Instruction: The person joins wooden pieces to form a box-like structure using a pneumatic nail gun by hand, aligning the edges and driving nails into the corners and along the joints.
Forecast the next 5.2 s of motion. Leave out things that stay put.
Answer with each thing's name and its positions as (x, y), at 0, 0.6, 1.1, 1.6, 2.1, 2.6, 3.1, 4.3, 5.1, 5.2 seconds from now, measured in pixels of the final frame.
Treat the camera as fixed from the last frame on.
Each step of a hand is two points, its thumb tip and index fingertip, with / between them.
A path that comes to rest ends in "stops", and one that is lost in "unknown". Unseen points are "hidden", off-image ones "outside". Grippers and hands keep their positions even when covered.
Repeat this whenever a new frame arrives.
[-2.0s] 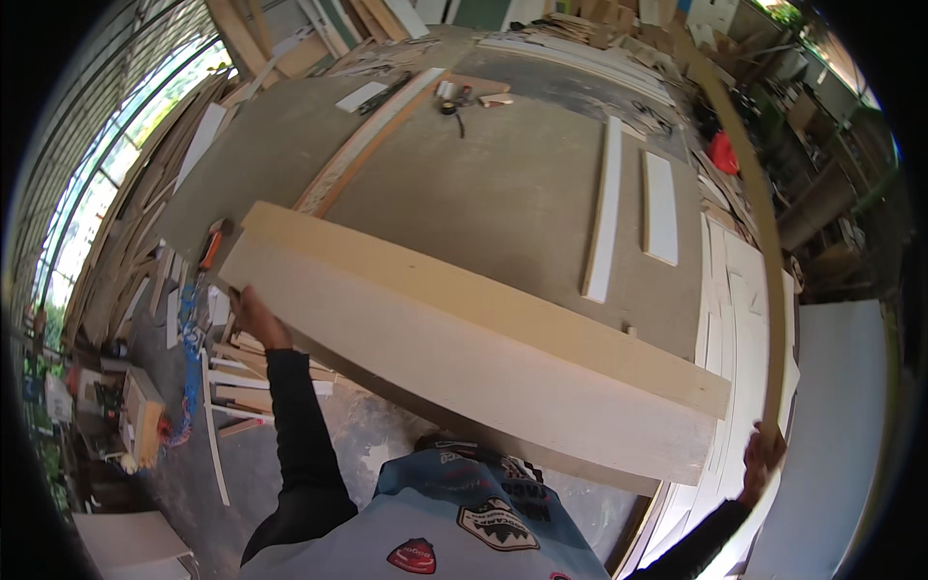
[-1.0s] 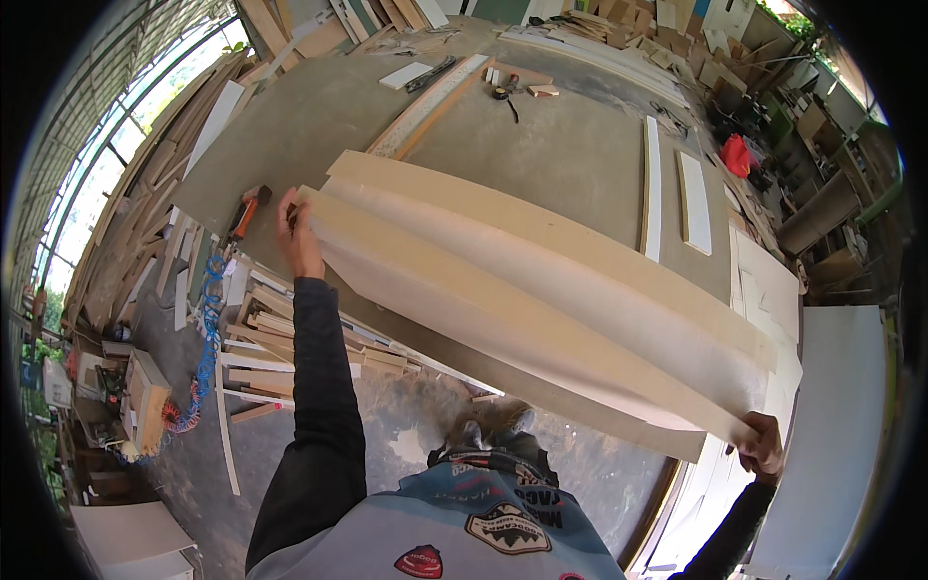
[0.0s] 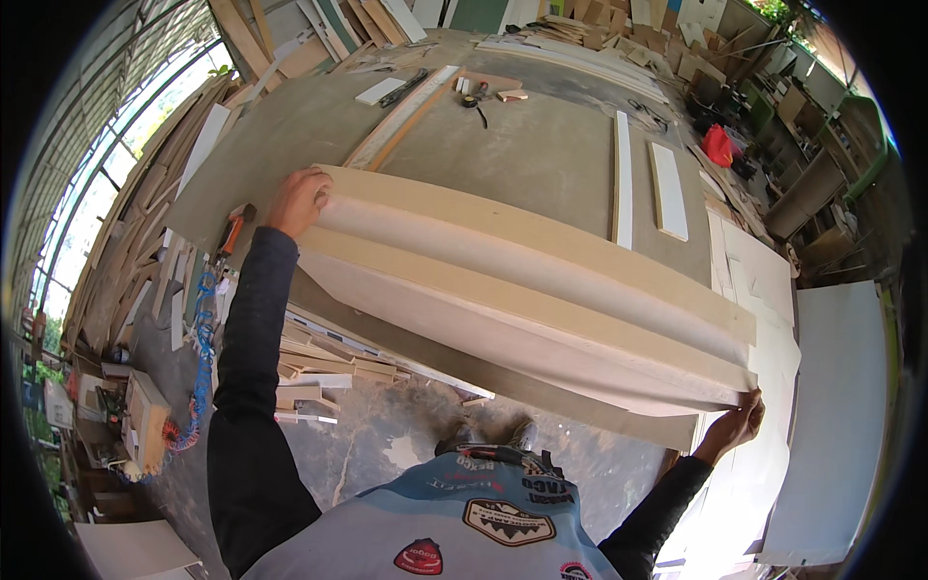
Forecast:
long thin wooden strip: (515, 300) (520, 313) (511, 314) (579, 336) (557, 324) (550, 334) (546, 329) (536, 330) (484, 294) (475, 290)
left hand: (322, 195)/(323, 188) (319, 192)/(322, 189) (228, 211)/(231, 210) (244, 236)/(243, 222) (234, 233)/(233, 218) (238, 230)/(233, 218) (241, 233)/(237, 222) (242, 243)/(239, 229) (280, 244)/(269, 241) (284, 243)/(275, 239)
right hand: (758, 394)/(751, 391) (752, 397)/(746, 394) (747, 403)/(741, 397) (733, 397)/(734, 395) (727, 402)/(736, 386) (716, 404)/(729, 398) (719, 406)/(728, 400) (726, 412)/(728, 410) (750, 408)/(744, 404) (753, 408)/(748, 403)

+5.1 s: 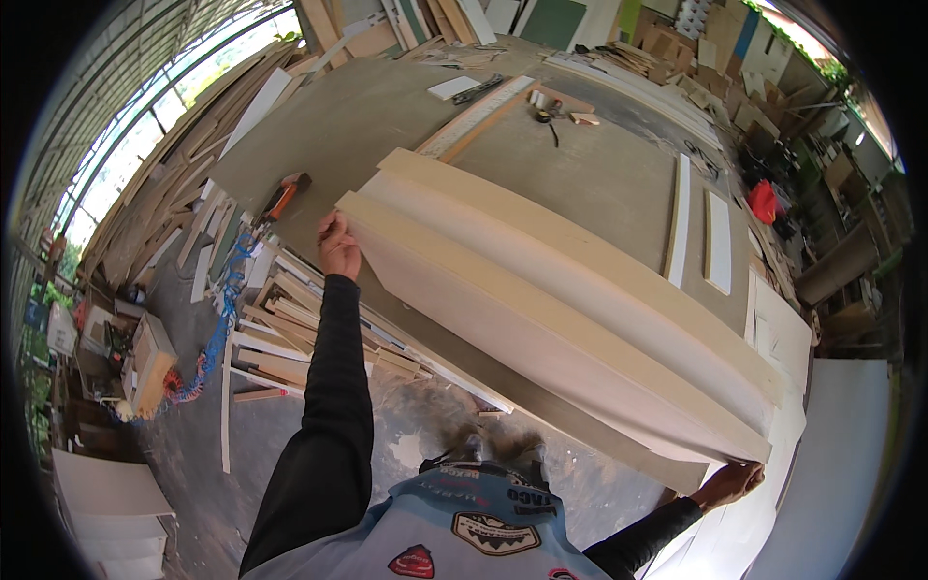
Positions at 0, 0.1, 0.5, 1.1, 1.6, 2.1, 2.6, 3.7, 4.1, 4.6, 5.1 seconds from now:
long thin wooden strip: (558, 318) (550, 312) (532, 294) (521, 295) (522, 305) (520, 310) (531, 309) stops
orange pneumatic nail gun: (283, 197) (283, 197) (283, 197) (283, 197) (283, 197) (283, 197) (283, 197) (257, 281) (369, 404) (585, 554) (713, 527)
left hand: (340, 222)/(330, 216) (345, 221)/(336, 215) (352, 221)/(346, 217) (366, 237)/(360, 228) (371, 242)/(366, 234) (368, 242)/(363, 235) (317, 221)/(314, 220) (266, 302)/(263, 298) (353, 416)/(355, 397) (519, 534)/(543, 519) (707, 496)/(717, 484)
right hand: (759, 466)/(755, 461) (763, 466)/(758, 460) (767, 468)/(766, 463) (772, 480)/(776, 468) (777, 482)/(783, 475) (777, 491)/(784, 487) (708, 512)/(707, 516) (153, 389)/(172, 381) outside (536, 521)/(545, 510) (686, 523)/(682, 516)

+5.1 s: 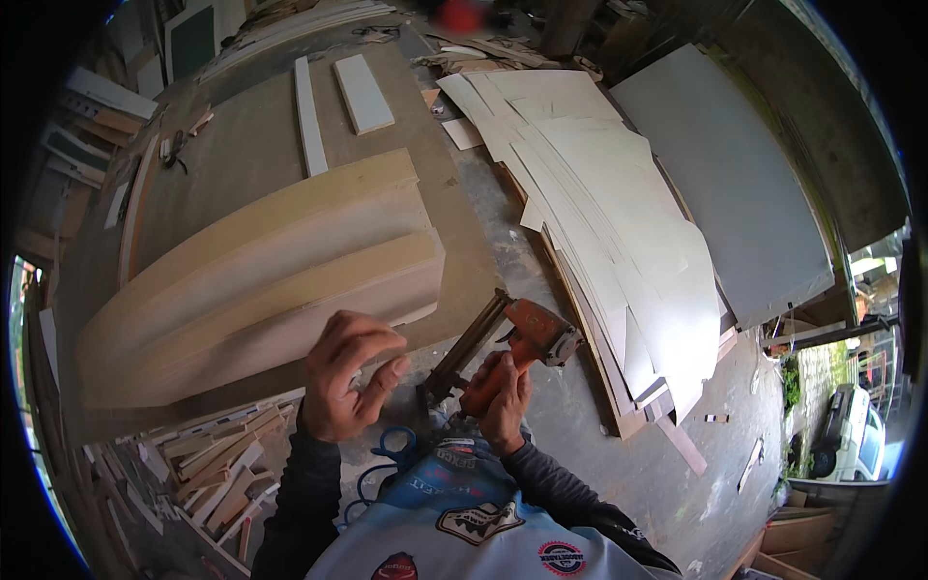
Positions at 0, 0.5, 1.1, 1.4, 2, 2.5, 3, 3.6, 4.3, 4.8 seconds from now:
long thin wooden strip: (261, 302) (234, 296) (240, 328) (243, 327) (246, 322) (244, 322) (242, 326) (247, 328) (243, 323) (243, 320)
orange pneumatic nail gun: (510, 355) (559, 214) (574, 123) (552, 137) (499, 137) (481, 144) (483, 140) (496, 116) (464, 109) (463, 103)
left hand: (405, 357)/(400, 337) (427, 279)/(413, 244) (406, 274)/(384, 263) (409, 271)/(388, 261) (421, 268)/(398, 260) (426, 268)/(401, 259) (423, 288)/(402, 260) stops
right hand: (508, 358)/(500, 353) (548, 217)/(541, 230) (557, 159)/(551, 172) (553, 190)/(535, 189) (529, 201)/(511, 193) (521, 203)/(501, 193) (515, 189)/(494, 187) (540, 180)/(536, 183) (505, 195)/(520, 189) (507, 193)/(526, 188)

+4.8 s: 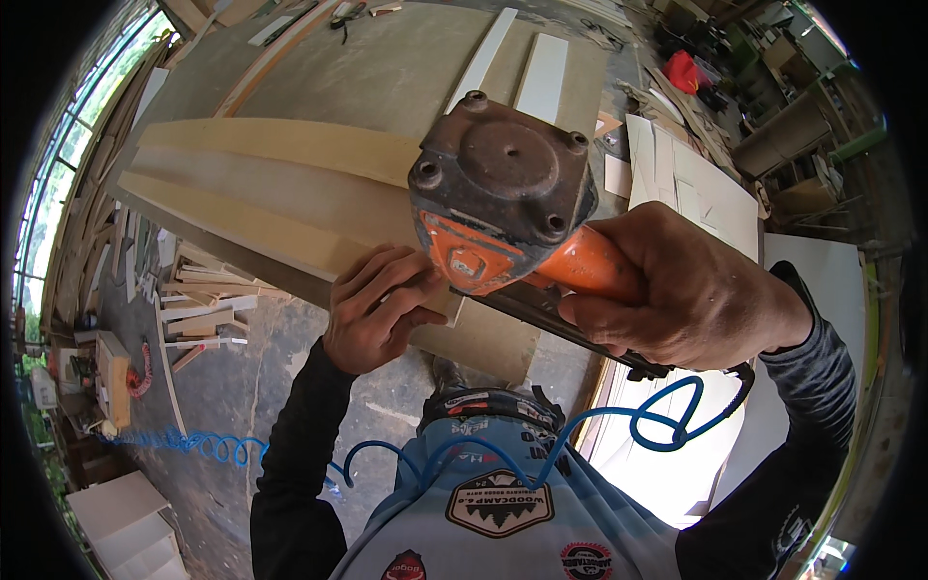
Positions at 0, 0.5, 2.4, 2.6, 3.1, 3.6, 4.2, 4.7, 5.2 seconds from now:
long thin wooden strip: (261, 229) (258, 231) (262, 212) (268, 205) (261, 208) (256, 203) (259, 201) (255, 201) (242, 196)
orange pneumatic nail gun: (515, 225) (508, 243) (606, 449) (614, 461) (491, 376) (464, 332) (466, 332) (445, 326) (395, 308)
left hand: (436, 318)/(435, 282) (439, 316)/(430, 288) (338, 247)/(341, 206) (341, 240)/(350, 201) (342, 249)/(363, 213) (347, 253)/(367, 219) (348, 255)/(369, 219) (349, 256)/(368, 219) (336, 255)/(349, 214)
right hand: (569, 313)/(600, 316) (574, 337)/(579, 321) (582, 483)/(584, 463) (571, 498)/(628, 454) (450, 410)/(510, 394) (429, 356)/(483, 365) (434, 364)/(481, 376) (411, 361)/(460, 366) (362, 352)/(412, 348)

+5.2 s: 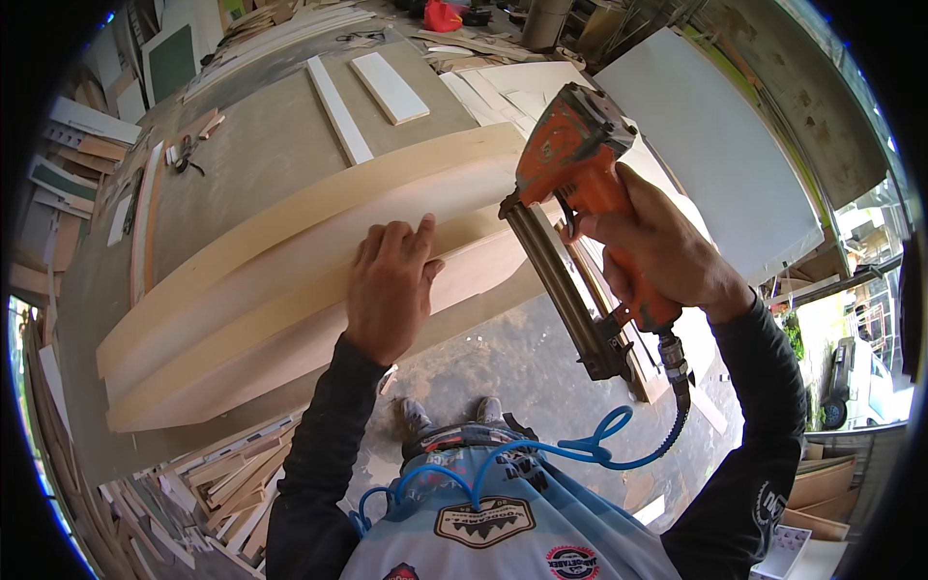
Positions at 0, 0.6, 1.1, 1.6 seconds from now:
long thin wooden strip: (299, 296) (276, 314) (271, 314) (269, 314)
orange pneumatic nail gun: (580, 196) (515, 221) (513, 221) (504, 218)
left hand: (434, 267)/(429, 224) (369, 293)/(349, 253) stops
right hand: (593, 224)/(595, 215) (531, 256)/(520, 210) (528, 257)/(521, 216) (523, 259)/(512, 210)

